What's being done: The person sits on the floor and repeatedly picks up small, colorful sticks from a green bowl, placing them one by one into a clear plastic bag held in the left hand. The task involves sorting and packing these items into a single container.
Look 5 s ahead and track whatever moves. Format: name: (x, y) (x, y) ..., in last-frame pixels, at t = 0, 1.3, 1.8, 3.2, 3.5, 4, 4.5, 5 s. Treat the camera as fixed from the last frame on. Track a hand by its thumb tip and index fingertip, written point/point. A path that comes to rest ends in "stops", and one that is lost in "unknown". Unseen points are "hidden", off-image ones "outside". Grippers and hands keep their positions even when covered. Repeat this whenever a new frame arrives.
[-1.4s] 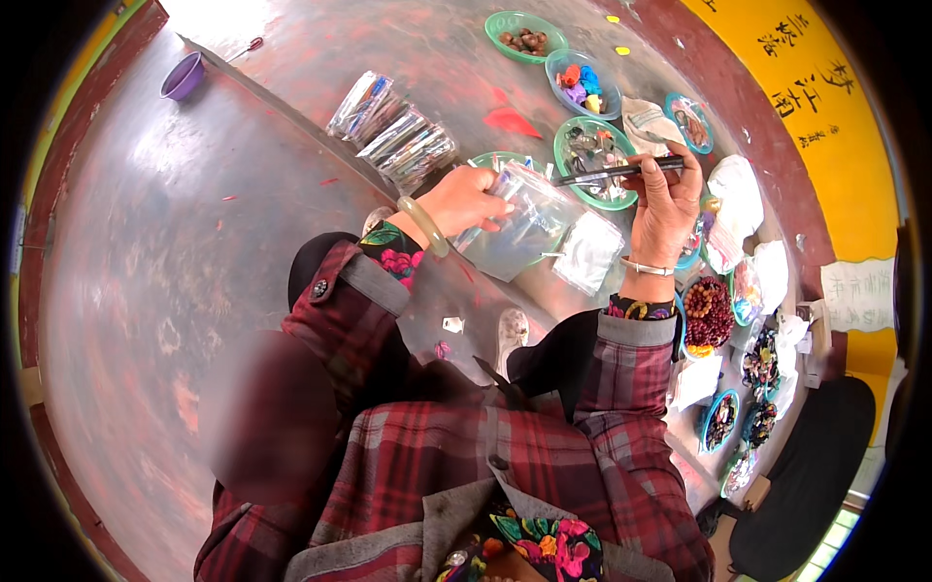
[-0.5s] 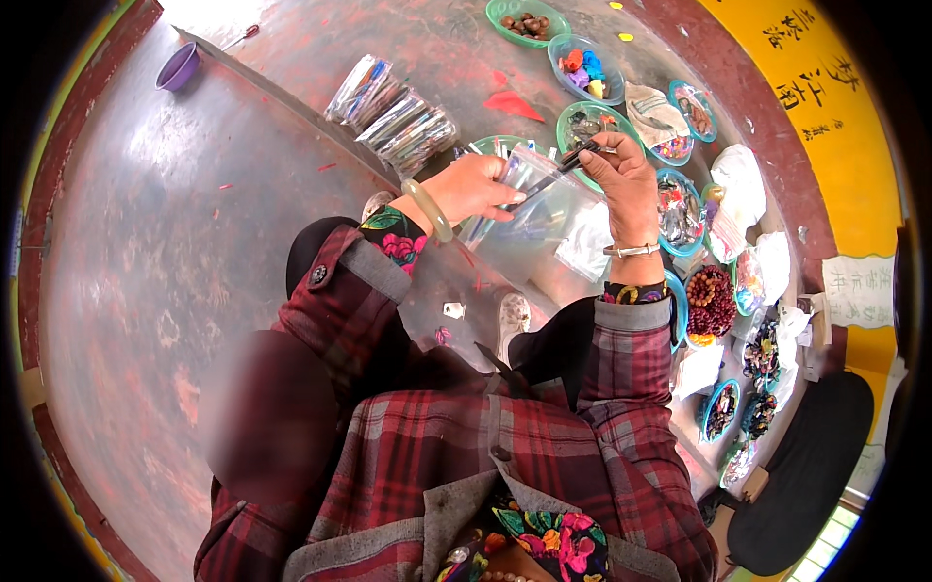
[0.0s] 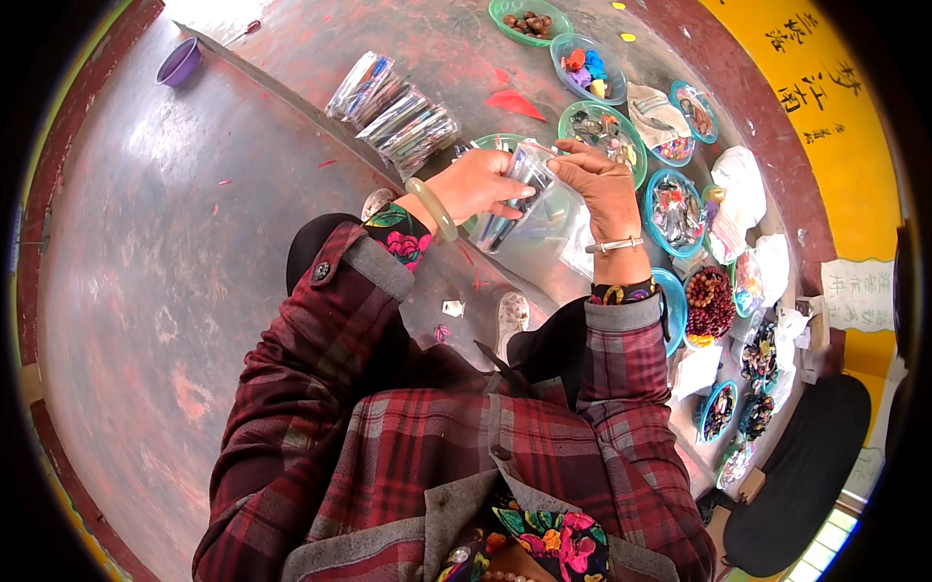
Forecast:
clear zip bag: (533, 207) (550, 171) (493, 115) (504, 134) (502, 139) (536, 193) stops
black pen: (517, 215) (521, 171) (473, 130) (484, 143) (480, 153) hidden hidden hidden
blue and clear grip pen: hidden hidden hidden hidden (618, 143) (634, 153) (583, 165) (528, 198)
left hand: (530, 189)/(540, 178) (542, 168)/(553, 148) (488, 111)/(489, 102) (497, 127)/(501, 115) (496, 137)/(501, 120) (531, 191)/(537, 176) (530, 194)/(539, 184) (528, 193)/(537, 184)
right hand: (553, 168)/(555, 156) (606, 130)/(591, 121) (516, 215)/(513, 214) (499, 207)/(502, 205) (620, 139)/(626, 120) (687, 159)/(697, 139) (630, 153)/(634, 130) (575, 163)/(579, 146)

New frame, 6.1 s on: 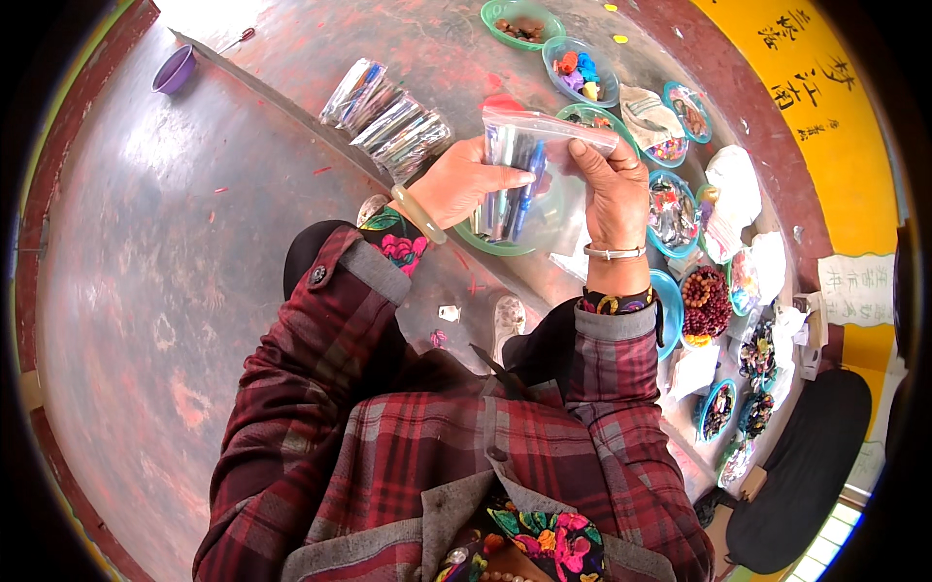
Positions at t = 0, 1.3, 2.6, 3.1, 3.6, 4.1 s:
clear zip bag: (539, 178) (493, 137) (518, 204) (520, 200) (518, 192) (525, 169)
blue and clear grip pen: (527, 189) (481, 156) (506, 215) (505, 208) (505, 207) (514, 182)
slim blue and white pen: hidden hidden (621, 155) (577, 171) (524, 207) (532, 181)
left hand: (526, 173)/(541, 155) (484, 129)/(490, 112) (513, 206)/(526, 183) (518, 197)/(529, 182) (522, 189)/(534, 173) (516, 160)/(528, 137)
right hand: (575, 143)/(575, 133) (536, 234)/(535, 233) (655, 148)/(671, 123) (614, 150)/(620, 129) (567, 165)/(571, 149) (578, 152)/(570, 139)

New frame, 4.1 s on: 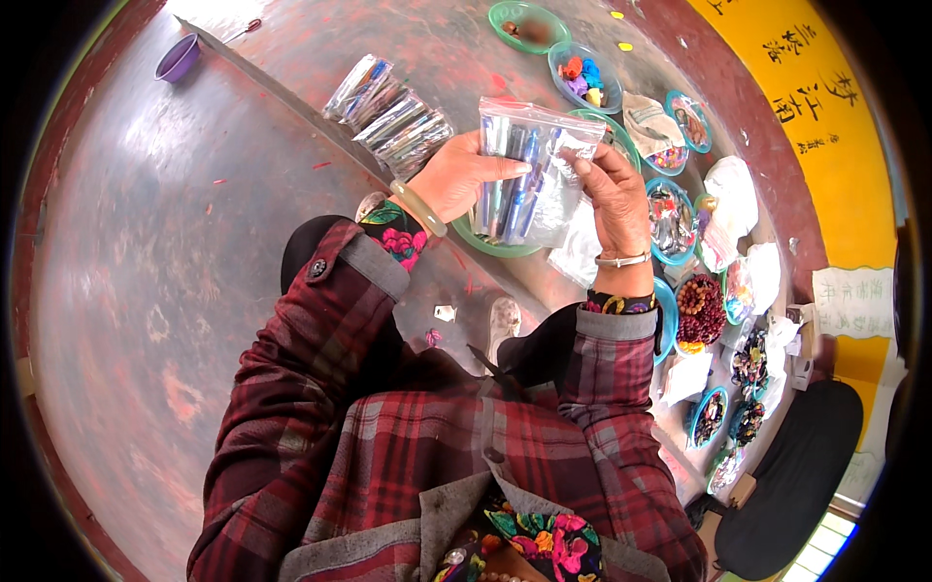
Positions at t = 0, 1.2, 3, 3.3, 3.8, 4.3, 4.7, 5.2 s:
clear zip bag: (532, 172) (526, 162) (483, 119) (470, 116) (473, 123) (473, 124) (514, 184) (515, 212)
blue and clear grip pen: (520, 185) (515, 174) (473, 132) hidden hidden hidden hidden hidden
slim blue and white pen: (537, 185) (528, 171) (483, 130) hidden hidden hidden hidden hidden
teal-blue pen: hidden hidden hidden hidden hidden (567, 181) (654, 164) (628, 159)
left hand: (523, 163)/(535, 141) (500, 135)/(517, 116) (472, 113)/(481, 97) (462, 102)/(470, 85) (467, 110)/(474, 95) (465, 111)/(474, 93) (512, 175)/(525, 158) (516, 212)/(532, 191)
right hand: (584, 158)/(577, 144) (581, 146)/(570, 149) (583, 138)/(572, 138) (513, 219)/(505, 216) (498, 233)/(494, 231) (579, 162)/(584, 127) (699, 158)/(706, 139) (678, 149)/(689, 125)

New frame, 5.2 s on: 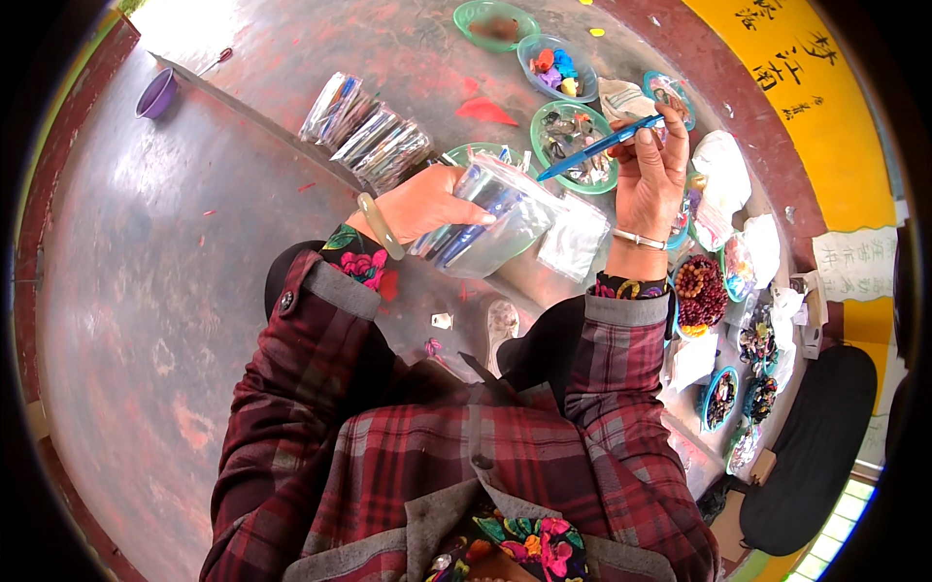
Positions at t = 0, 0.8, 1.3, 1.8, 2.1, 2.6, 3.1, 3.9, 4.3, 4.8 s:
clear zip bag: (488, 217) (489, 211) (488, 208) (486, 199) (484, 197) (485, 173) (482, 173) (452, 138) (437, 139) (442, 139)
teal-blue pen: (597, 148) (563, 154) (567, 159) (503, 204) (492, 211) (500, 188) (498, 185) (469, 154) (454, 154) (456, 152)
left hand: (487, 217)/(504, 193) (489, 206)/(506, 182) (488, 206)/(504, 183) (490, 196)/(503, 164) (490, 188)/(502, 162) (477, 165)/(487, 130) (474, 156)/(486, 128) (442, 125)/(444, 103) (431, 122)/(432, 100) (430, 124)/(429, 102)
right hand: (649, 131)/(658, 104) (597, 132)/(607, 106) (597, 137)/(609, 113) (541, 152)/(546, 138) (528, 156)/(529, 150) (539, 143)/(534, 132) (528, 133)/(528, 136) (538, 137)/(530, 142) (514, 202)/(507, 201) (516, 216)/(513, 209)

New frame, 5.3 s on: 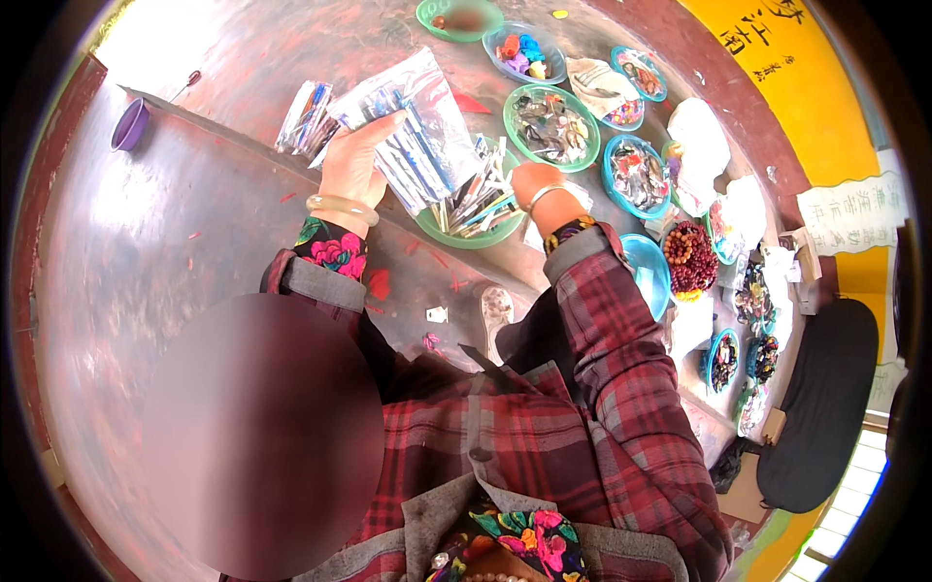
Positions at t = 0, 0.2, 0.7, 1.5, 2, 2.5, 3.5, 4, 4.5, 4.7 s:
clear zip bag: (412, 128) (420, 135) (468, 183) (470, 198) (472, 198) (466, 189) (464, 160) (466, 166) (446, 158) (445, 158)
teal-blue pen: (430, 141) (435, 147) (467, 197) (466, 222) (464, 219) (468, 208) (481, 170) (478, 180) hidden hidden
white pen: (524, 145) (537, 137) (590, 122) (538, 142) (519, 160) (492, 189) (497, 159) (488, 167) (470, 158) (466, 157)
left hand: (400, 117)/(393, 97) (410, 121)/(407, 99) (467, 175)/(473, 144) (475, 193)/(488, 169) (475, 192)/(487, 168) (473, 179)/(484, 154) (453, 143)/(460, 115) (455, 144)/(463, 112) (439, 131)/(438, 112) (437, 136)/(439, 117)
right hand: (524, 185)/(522, 185) (539, 154)/(536, 152) (607, 115)/(630, 84) (559, 121)/(571, 90) (542, 123)/(544, 108) (514, 142)/(513, 136) (507, 129)/(509, 130) (506, 125)/(512, 125) (472, 180)/(489, 175) (478, 174)/(482, 173)

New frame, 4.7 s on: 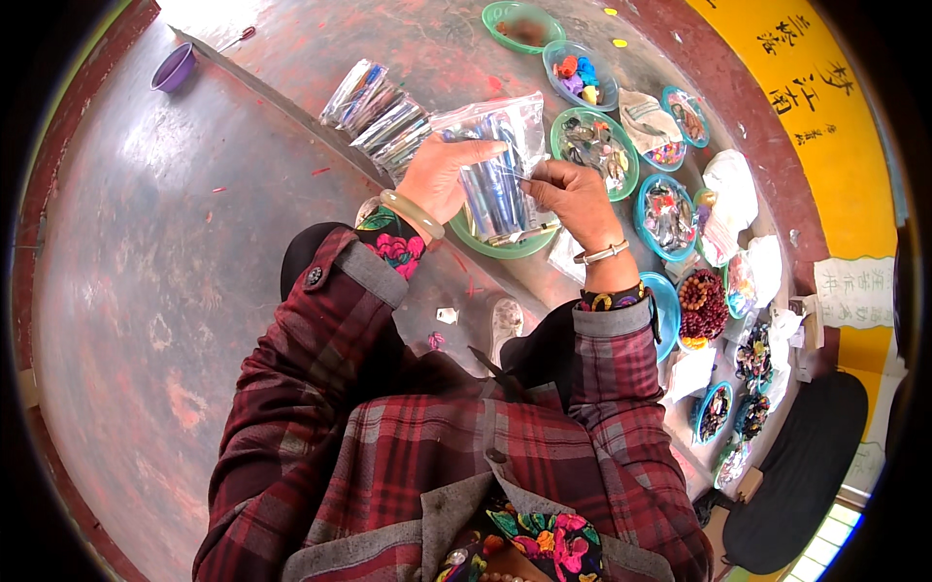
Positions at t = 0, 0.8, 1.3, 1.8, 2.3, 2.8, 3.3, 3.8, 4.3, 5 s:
clear zip bag: (497, 166) (489, 139) (463, 123) (462, 126) (498, 189) (511, 227) (507, 226) (507, 224) (507, 217) (506, 204)
light blue pen with cream top: hidden hidden hidden (551, 230) (631, 156) (621, 156) (602, 161) (609, 158) (579, 169) (527, 203)
left hand: (495, 144)/(499, 125) (451, 105)/(468, 93) (420, 91)/(435, 79) (435, 96)/(450, 86) (490, 151)/(510, 143) (518, 193)/(535, 189) (520, 192)/(537, 193) (521, 190)/(536, 188) (507, 170)/(526, 174) (500, 154)/(521, 159)
right hand: (524, 188)/(528, 187) (562, 155)/(562, 157) (513, 224)/(512, 224) (509, 228)/(509, 226) (661, 136)/(675, 114) (668, 133)/(665, 107) (649, 130)/(645, 103) (650, 131)/(646, 103) (618, 131)/(609, 109) (558, 150)/(558, 137)

